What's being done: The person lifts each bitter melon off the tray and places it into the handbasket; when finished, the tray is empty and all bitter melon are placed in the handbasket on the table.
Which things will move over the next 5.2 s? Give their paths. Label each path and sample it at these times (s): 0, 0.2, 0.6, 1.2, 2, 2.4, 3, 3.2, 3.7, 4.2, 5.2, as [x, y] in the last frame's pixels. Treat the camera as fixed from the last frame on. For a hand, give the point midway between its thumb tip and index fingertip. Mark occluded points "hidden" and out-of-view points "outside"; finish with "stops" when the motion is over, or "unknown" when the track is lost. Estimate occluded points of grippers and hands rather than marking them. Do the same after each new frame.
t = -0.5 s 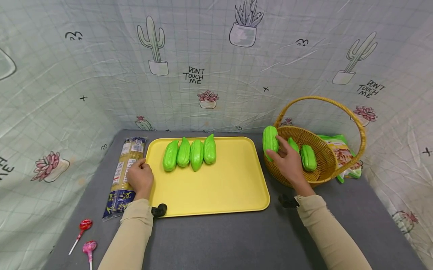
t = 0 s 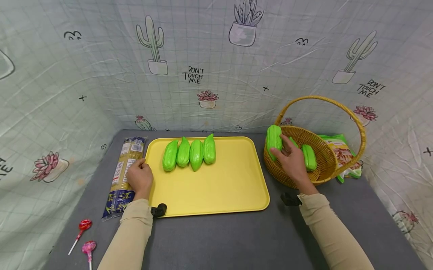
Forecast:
green bitter melon: [274, 141] [276, 141] [278, 141] [279, 146] [283, 149] [286, 150] stops
right hand: [276, 141] [278, 142] [279, 142] [280, 144] [283, 147] [285, 147] [284, 150] [284, 150] [285, 151] [287, 150] [277, 137]

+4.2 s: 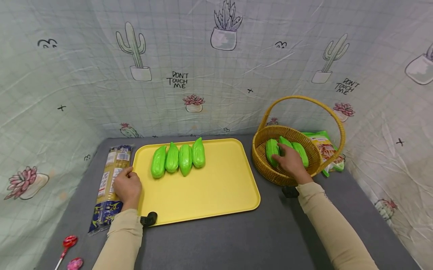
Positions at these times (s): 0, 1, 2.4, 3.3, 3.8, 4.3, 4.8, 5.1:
right hand: [274, 149] [264, 137] [237, 141] [224, 147] [218, 151] [215, 152] [210, 153] [208, 152]

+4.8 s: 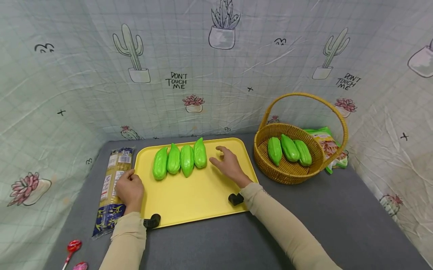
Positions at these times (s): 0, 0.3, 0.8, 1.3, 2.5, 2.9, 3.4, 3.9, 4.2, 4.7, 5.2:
green bitter melon: [200, 154] [200, 154] [200, 154] [200, 154] [199, 154] [199, 154] [201, 151] [204, 146] [207, 144] [210, 143] [214, 143]
right hand: [211, 153] [209, 153] [204, 152] [199, 153] [197, 155] [197, 156] [200, 153] [203, 149] [206, 148] [210, 146] [214, 147]

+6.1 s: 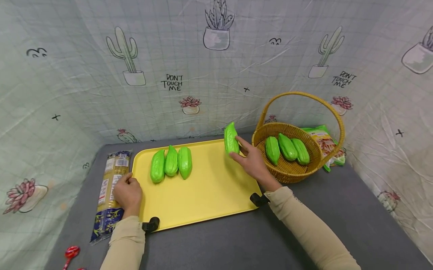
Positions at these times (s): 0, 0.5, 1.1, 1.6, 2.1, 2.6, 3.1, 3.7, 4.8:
green bitter melon: [231, 140] [242, 139] [251, 139] [257, 138] [262, 140] [263, 144] [262, 147] stops
right hand: [231, 145] [243, 144] [252, 143] [259, 142] [263, 142] [263, 145] [262, 149] [262, 150] [262, 143]

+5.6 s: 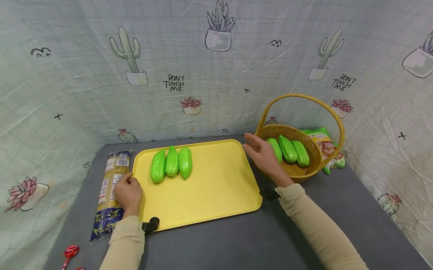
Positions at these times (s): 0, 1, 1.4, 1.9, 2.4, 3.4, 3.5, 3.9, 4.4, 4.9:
right hand: [243, 140] [217, 149] [208, 153] [196, 157] [192, 158] [180, 158] stops

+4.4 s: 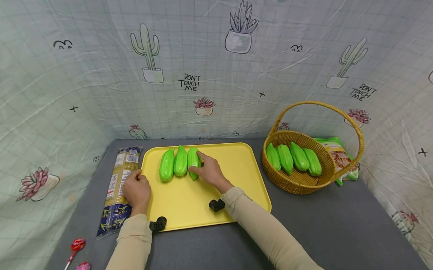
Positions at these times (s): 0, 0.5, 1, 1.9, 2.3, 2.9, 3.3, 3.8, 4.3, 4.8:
green bitter melon: [194, 162] [195, 161] [200, 158] [210, 153] [214, 151] [224, 149] [232, 147] [248, 146] [270, 144] [294, 145]
right hand: [191, 159] [193, 158] [199, 156] [208, 152] [213, 150] [223, 148] [231, 146] [247, 146] [270, 143] [295, 144]

